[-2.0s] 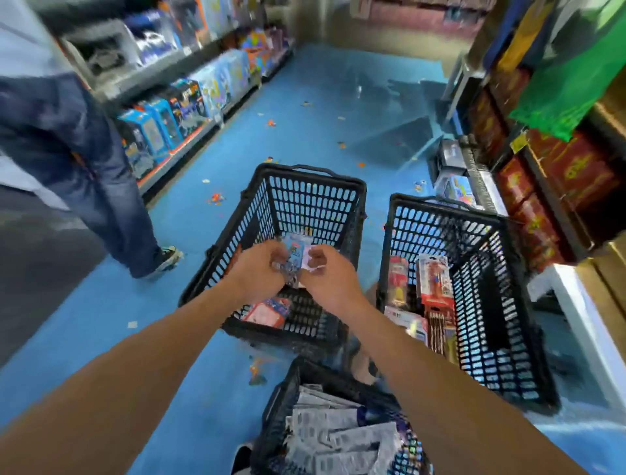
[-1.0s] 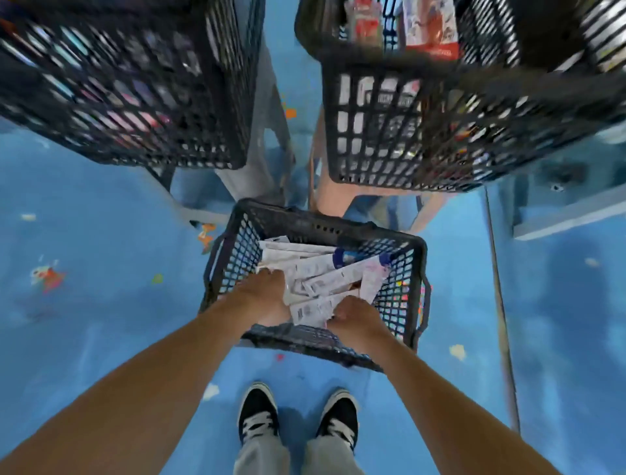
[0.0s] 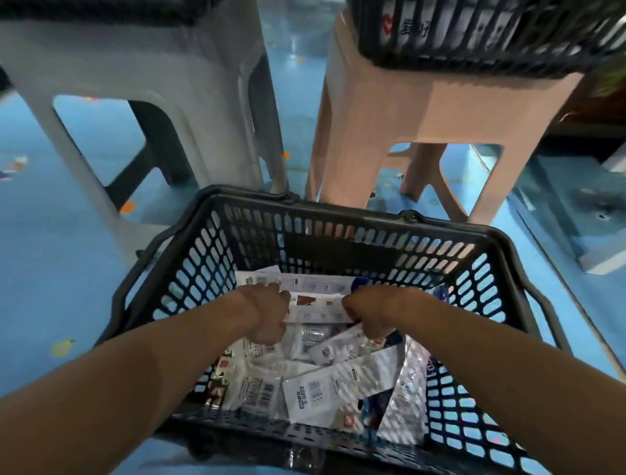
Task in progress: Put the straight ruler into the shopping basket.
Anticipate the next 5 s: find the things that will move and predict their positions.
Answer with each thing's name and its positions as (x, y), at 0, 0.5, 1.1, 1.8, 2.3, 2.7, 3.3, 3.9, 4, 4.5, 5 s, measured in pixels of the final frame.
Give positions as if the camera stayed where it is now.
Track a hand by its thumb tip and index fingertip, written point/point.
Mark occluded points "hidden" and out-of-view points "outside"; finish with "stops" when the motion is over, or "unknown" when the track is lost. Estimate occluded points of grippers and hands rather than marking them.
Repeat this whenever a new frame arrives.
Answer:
bunch of blue packaged rulers: (305, 284) (282, 291) (320, 274) (325, 279) (319, 270) (332, 263) (379, 316) (360, 309) (354, 298) (340, 314) (329, 317)
blue packaged ruler: hidden hidden hidden hidden hidden hidden (317, 295) (288, 297) (293, 310) hidden hidden
left hand: (283, 323)/(280, 299) (255, 313)/(265, 312) (308, 323)/(299, 298) (288, 316)/(297, 310) (300, 300)/(309, 293) (322, 296)/(322, 293) (279, 301)/(285, 286) (302, 282)/(283, 286) (309, 293)/(290, 294) (329, 318)/(307, 316) (341, 310)/(317, 292)
right hand: (369, 327)/(356, 315) (362, 292)/(353, 289) (357, 308)/(331, 315) (408, 254)/(394, 273) (396, 208)/(366, 227) (335, 271)/(330, 266) (376, 315)/(374, 307) (355, 306)/(351, 297) (348, 296)/(340, 287) (340, 297)/(331, 290) (339, 304)/(329, 290)

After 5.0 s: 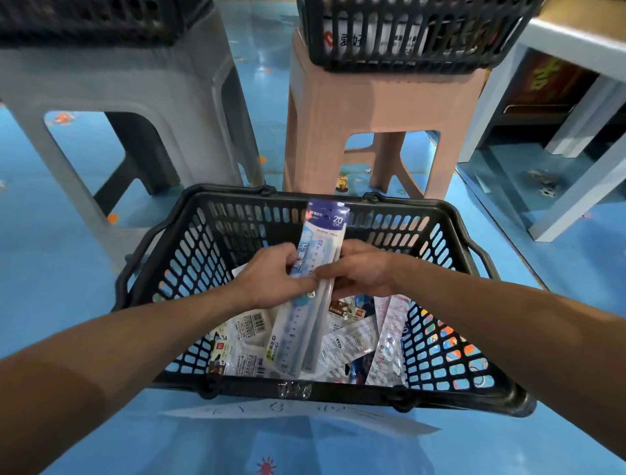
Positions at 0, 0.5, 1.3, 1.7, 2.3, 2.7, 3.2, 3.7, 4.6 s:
bunch of blue packaged rulers: (309, 286) (260, 285) (254, 290) (256, 256) (289, 253) (303, 253) (320, 202) (309, 189) hidden
blue packaged ruler: (340, 347) (319, 356) (351, 312) (317, 267) hidden hidden hidden hidden hidden
left hand: (319, 281)/(298, 268) (283, 283)/(278, 281) (298, 282)/(282, 293) (290, 248)/(291, 243) (309, 244)/(310, 245) (324, 253)/(327, 255) (304, 284)/(289, 266) (299, 266)/(300, 261) unknown
right hand: (317, 275)/(308, 266) (347, 344)/(348, 332) (343, 300)/(348, 282) (326, 274)/(335, 260) (297, 261)/(314, 245) (291, 209)/(306, 204) (309, 172)/(328, 167) (298, 219)/(300, 189) unknown

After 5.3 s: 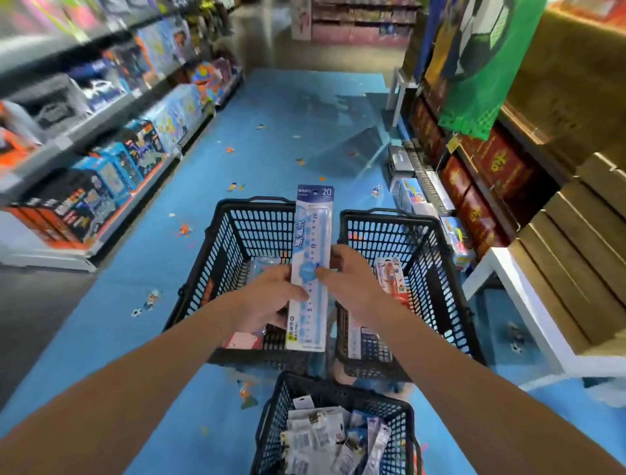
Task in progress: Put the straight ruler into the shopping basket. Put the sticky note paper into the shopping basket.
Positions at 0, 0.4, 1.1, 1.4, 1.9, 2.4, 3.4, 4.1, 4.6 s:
bunch of blue packaged rulers: (310, 268) (307, 234) (407, 307) (405, 331) (406, 331) (408, 333) (413, 340) hidden hidden
bunch of small yellow sticky note packets: (325, 437) (325, 437) (325, 437) (325, 437) (325, 437) (325, 437) (325, 437) (325, 437) (316, 428)
left hand: (304, 299)/(315, 282) (302, 250)/(308, 242) (399, 314)/(403, 307) (399, 333)/(400, 331) (396, 328)/(396, 326) (386, 311)/(381, 300) (344, 432)/(340, 421) (305, 459)/(297, 433) (301, 446)/(304, 423)
right hand: (316, 268)/(316, 256) (311, 239)/(309, 227) (413, 310)/(409, 308) (410, 328)/(405, 323) (408, 328)/(415, 319) (398, 312)/(404, 294) (365, 437)/(368, 420) (326, 451)/(331, 436) (319, 439)/(330, 418)

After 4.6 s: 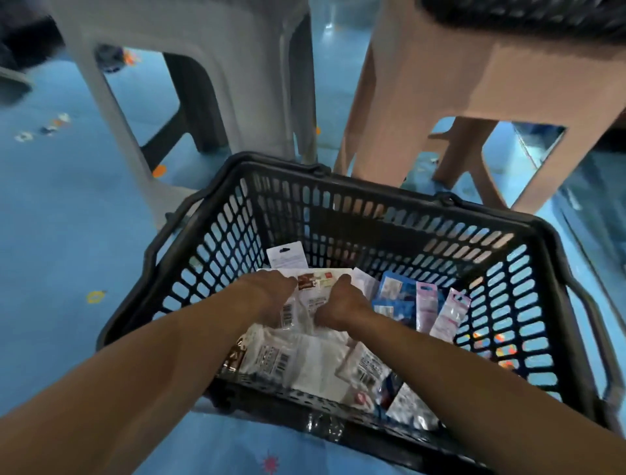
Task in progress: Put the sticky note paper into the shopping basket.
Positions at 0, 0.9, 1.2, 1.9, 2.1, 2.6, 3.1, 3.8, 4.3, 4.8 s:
bunch of small yellow sticky note packets: (311, 296) (331, 269) (317, 259) (321, 260) (323, 261) (305, 256) (316, 269) (329, 273) (349, 287) (337, 299)
left hand: (277, 322)/(288, 287) (306, 271)/(317, 261) (304, 268)/(312, 250) (320, 274)/(317, 259) (320, 273)/(317, 258) (301, 268)/(305, 239) (309, 264)/(314, 243) (334, 283)/(348, 268) (266, 331)/(263, 310) (253, 316)/(248, 317)
right hand: (316, 314)/(340, 284) (330, 271)/(327, 274) (332, 270)/(325, 260) (358, 300)/(362, 295) (384, 334)/(372, 316) (346, 312)/(361, 314) (344, 278)/(352, 260) (319, 268)/(324, 260) (343, 287)/(350, 270) (329, 299)/(334, 283)

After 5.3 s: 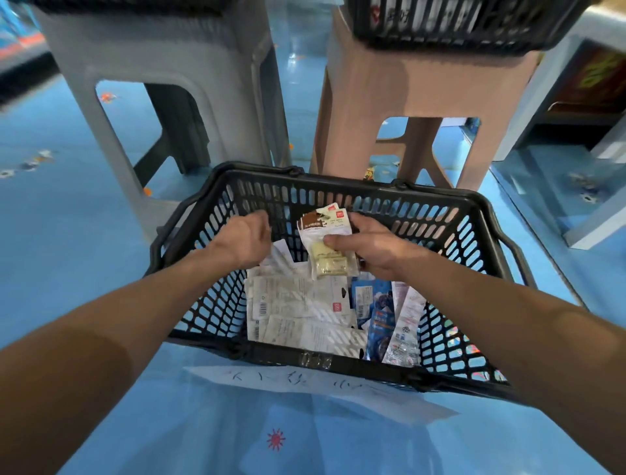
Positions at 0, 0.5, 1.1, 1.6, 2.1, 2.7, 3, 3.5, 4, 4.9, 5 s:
bunch of small yellow sticky note packets: (329, 243) (310, 229) (307, 218) (300, 170) outside hidden outside outside outside outside outside
left hand: (262, 228)/(262, 235) (298, 215)/(298, 214) (301, 200)/(324, 203) (295, 183)/(316, 172) outside unknown
right hand: (325, 244)/(325, 226) (310, 231)/(311, 206) (305, 202)/(302, 194) (297, 175)/(297, 157) unknown

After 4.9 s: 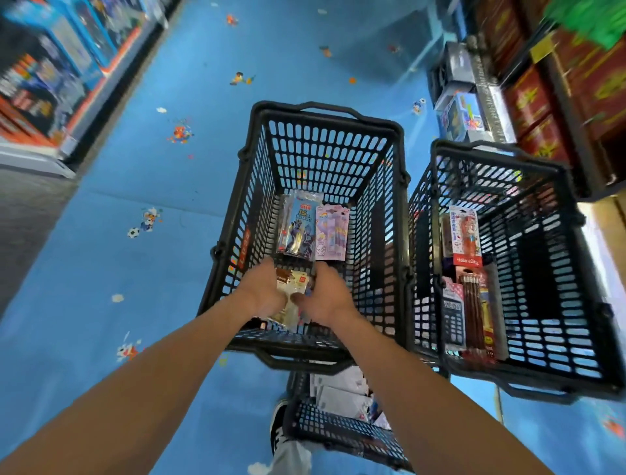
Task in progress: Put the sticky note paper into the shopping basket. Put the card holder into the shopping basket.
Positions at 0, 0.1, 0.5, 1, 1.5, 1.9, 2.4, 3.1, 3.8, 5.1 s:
bunch of small yellow sticky note packets: (290, 297) (289, 299) (301, 309) (319, 325) hidden hidden hidden hidden hidden hidden
bunch of white carded blister packs: (342, 382) (342, 382) (342, 382) (342, 382) (342, 382) (342, 382) (347, 380) (359, 379) (382, 391) (378, 392)
left hand: (281, 299)/(279, 278) (284, 298)/(281, 269) (356, 369)/(340, 329) (398, 450)/(386, 431) (351, 421)/(343, 385) (335, 384)/(335, 351) (339, 384)/(338, 369) (361, 392)/(356, 366) (342, 400)/(340, 376) (372, 391)/(373, 395)
right hand: (290, 296)/(304, 277) (295, 296)/(306, 273) (370, 362)/(387, 300) (432, 457)/(429, 448) (367, 430)/(374, 404) (353, 385)/(356, 354) (359, 381)/(357, 379) (358, 381)/(354, 375) (373, 396)/(377, 387) (375, 382)/(385, 371)

